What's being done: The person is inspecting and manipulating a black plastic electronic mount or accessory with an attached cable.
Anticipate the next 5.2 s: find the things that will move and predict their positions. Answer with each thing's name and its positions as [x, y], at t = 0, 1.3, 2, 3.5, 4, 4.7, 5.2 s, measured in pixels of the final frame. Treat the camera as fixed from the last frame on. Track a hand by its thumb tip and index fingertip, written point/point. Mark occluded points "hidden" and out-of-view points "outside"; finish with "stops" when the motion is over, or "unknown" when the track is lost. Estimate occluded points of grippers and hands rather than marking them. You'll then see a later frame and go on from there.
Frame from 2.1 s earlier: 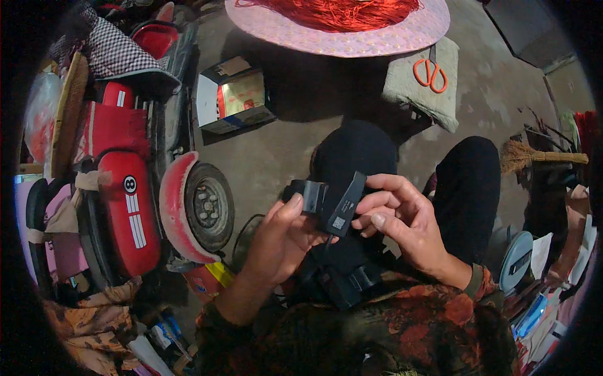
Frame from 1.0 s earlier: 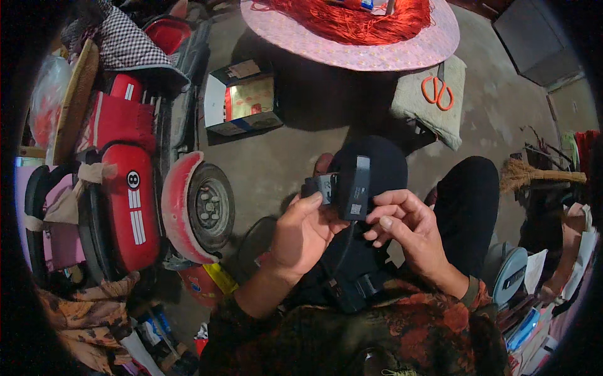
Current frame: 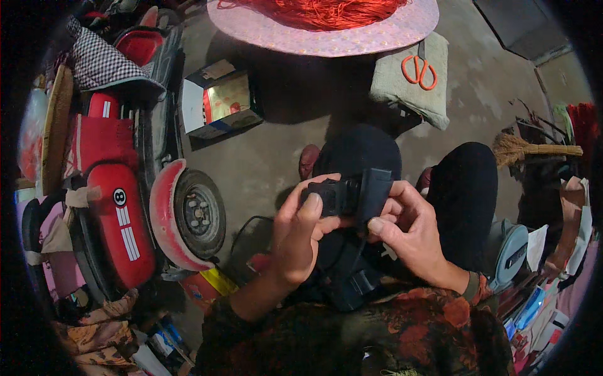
black wrist camera with strap and cable: [367, 198] [365, 221] [364, 217] [355, 225] stops
left hand: [312, 190]/[334, 176] [326, 170]/[351, 187] [322, 172]/[351, 186] [328, 171]/[351, 190] stops
right hand: [367, 224]/[378, 199] [370, 242]/[378, 193] [366, 238]/[378, 189] [368, 244]/[373, 208] [365, 244]/[370, 212] [365, 243]/[372, 207] [369, 243]/[373, 208]

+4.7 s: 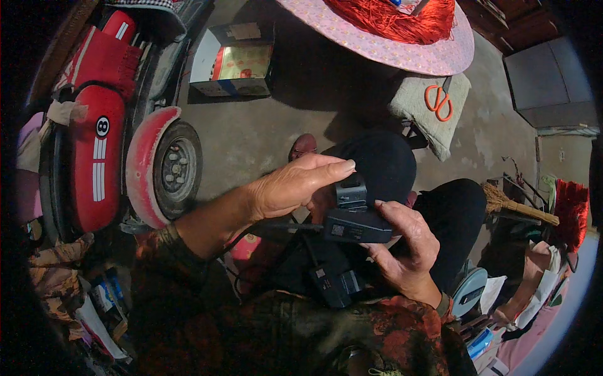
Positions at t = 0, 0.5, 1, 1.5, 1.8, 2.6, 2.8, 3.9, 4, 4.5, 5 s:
black wrist camera with strap and cable: [356, 222] [356, 222] [359, 220] [337, 181] [317, 158] [272, 141] [273, 151] [323, 188] [325, 185] [287, 182] [306, 196]
left hand: [347, 163]/[355, 189] [349, 162]/[355, 187] [341, 163]/[354, 185] [307, 139]/[336, 158] [287, 129]/[313, 145] [256, 135]/[290, 134] [255, 144]/[289, 144] [267, 148]/[302, 154] [274, 150]/[309, 154] [253, 155]/[292, 160] [274, 171]/[312, 171]
right hand: [363, 242]/[385, 208] [366, 243]/[384, 210] [369, 237]/[390, 199] [373, 218]/[391, 178] [374, 202]/[385, 163] [364, 187]/[370, 151] [355, 188]/[360, 154] [339, 207]/[344, 160] [340, 205]/[346, 157] [379, 258]/[386, 243] [343, 326]/[374, 288]

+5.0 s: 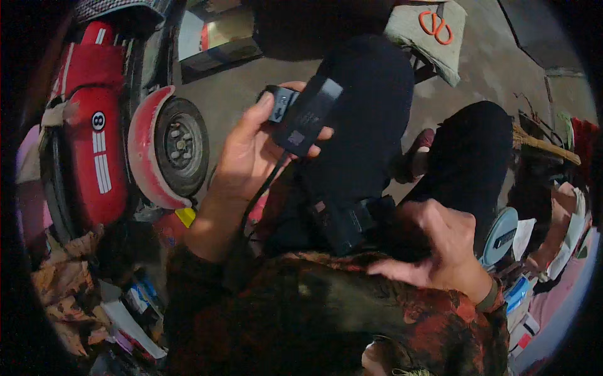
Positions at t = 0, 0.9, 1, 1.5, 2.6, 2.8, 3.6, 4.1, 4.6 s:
black wrist camera with strap and cable: [303, 116] [266, 99] [263, 92] [291, 117] [362, 71] [350, 71] [323, 76] [251, 92] [191, 109]
black wrist camera with strap and cable: [341, 224] [403, 140] [397, 124] [374, 123] [395, 148] [384, 144] [374, 141] [342, 146] [326, 147]
left hand: [261, 92]/[305, 88] [212, 76]/[267, 58] [209, 67]/[265, 47] [240, 91]/[287, 73] [297, 14]/[356, 17] [285, 27]/[354, 35] [262, 32]/[327, 30] [213, 66]/[275, 45] [187, 92]/[233, 50]
right hand: [371, 271]/[402, 216] [403, 179]/[430, 140] [394, 157]/[423, 120] [384, 161]/[405, 136] [414, 177]/[416, 156] [415, 168]/[398, 154] [400, 170]/[389, 149] [378, 162]/[381, 150] [336, 199]/[315, 172]

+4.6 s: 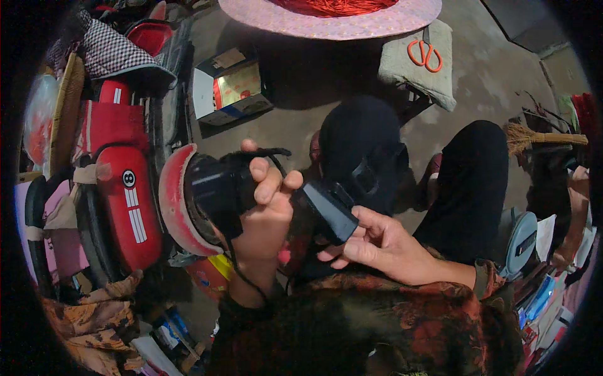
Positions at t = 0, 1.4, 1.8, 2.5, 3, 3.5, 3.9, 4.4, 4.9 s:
black wrist camera with strap and cable: [222, 192] [290, 208] [301, 200] [285, 200] [297, 183] [300, 182] [302, 191] [321, 204] [331, 213]
black wrist camera with strap and cable: [333, 209] [364, 185] [366, 183] [367, 181] [367, 184] [351, 173] [354, 177] [376, 177] [385, 164]
left hand: [217, 179]/[246, 139] [256, 188]/[294, 167] [264, 181]/[300, 164] [250, 180]/[283, 164] [262, 168]/[294, 152] [269, 166]/[302, 156] [272, 174]/[300, 159] [282, 189]/[309, 168] [286, 189]/[318, 167]
right hand: [344, 249]/[328, 227] [386, 196]/[379, 177] [386, 194]/[381, 173] [386, 198]/[387, 168] [375, 205]/[387, 168] [368, 198]/[373, 167] [367, 200]/[378, 165] [367, 200]/[391, 160] [402, 164]/[385, 147]

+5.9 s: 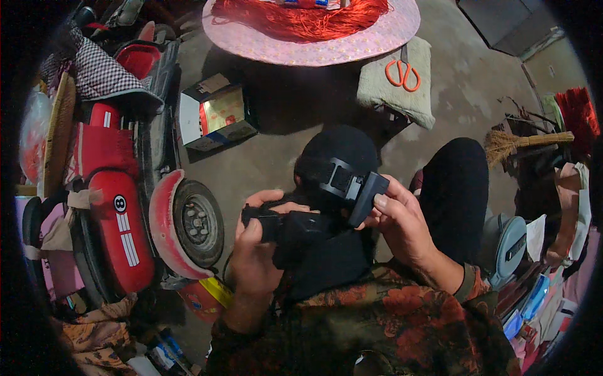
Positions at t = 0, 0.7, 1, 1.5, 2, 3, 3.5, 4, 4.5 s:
black wrist camera with strap and cable: [294, 237] [278, 208] [255, 210] [263, 206] [269, 203] [284, 212] [321, 223] [329, 224] [319, 226]
black wrist camera with strap and cable: [364, 196] [326, 184] [301, 188] [307, 178] [314, 173] [310, 166] [327, 169] [341, 169] [346, 163]
left hand: [246, 216]/[275, 191] [242, 193]/[276, 175] [229, 198]/[261, 189] [238, 193]/[270, 184] [244, 187]/[277, 180] [236, 197]/[270, 177] [285, 223]/[286, 190] [298, 227]/[297, 191] [276, 233]/[282, 195]
right hand: [378, 196]/[362, 182] [358, 170]/[332, 154] [330, 180]/[301, 145] [328, 149]/[303, 154] [330, 143]/[302, 146] [329, 145]/[312, 141] [347, 153]/[328, 153] [357, 151]/[332, 152] [368, 146]/[335, 141]

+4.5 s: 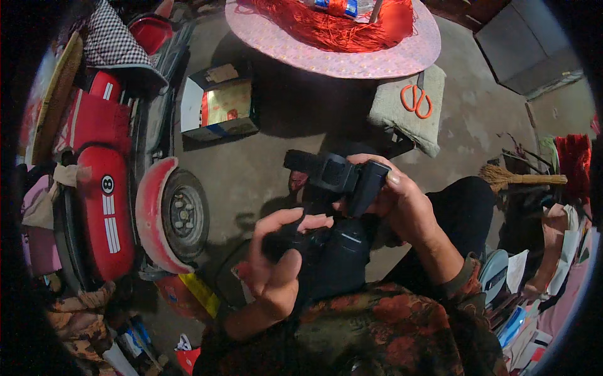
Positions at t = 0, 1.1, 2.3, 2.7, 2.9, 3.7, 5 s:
black wrist camera with strap and cable: [332, 246] [319, 255] [344, 256] [353, 273] [359, 280] [390, 274] [412, 275]
black wrist camera with strap and cable: [363, 185] [388, 210] [387, 229] [391, 250] [386, 270] [379, 298] [388, 301]
left hand: [290, 250]/[294, 209] [275, 237]/[297, 212] [318, 232]/[325, 205] [330, 244]/[347, 212] [337, 251]/[357, 219] [370, 227]/[402, 219] [423, 246]/[427, 229]
right hand: [391, 172]/[352, 159] [413, 205]/[368, 181] [415, 223]/[383, 200] [418, 246]/[391, 220] [406, 269]/[388, 243] [384, 312]/[392, 285] [428, 271]/[409, 254]

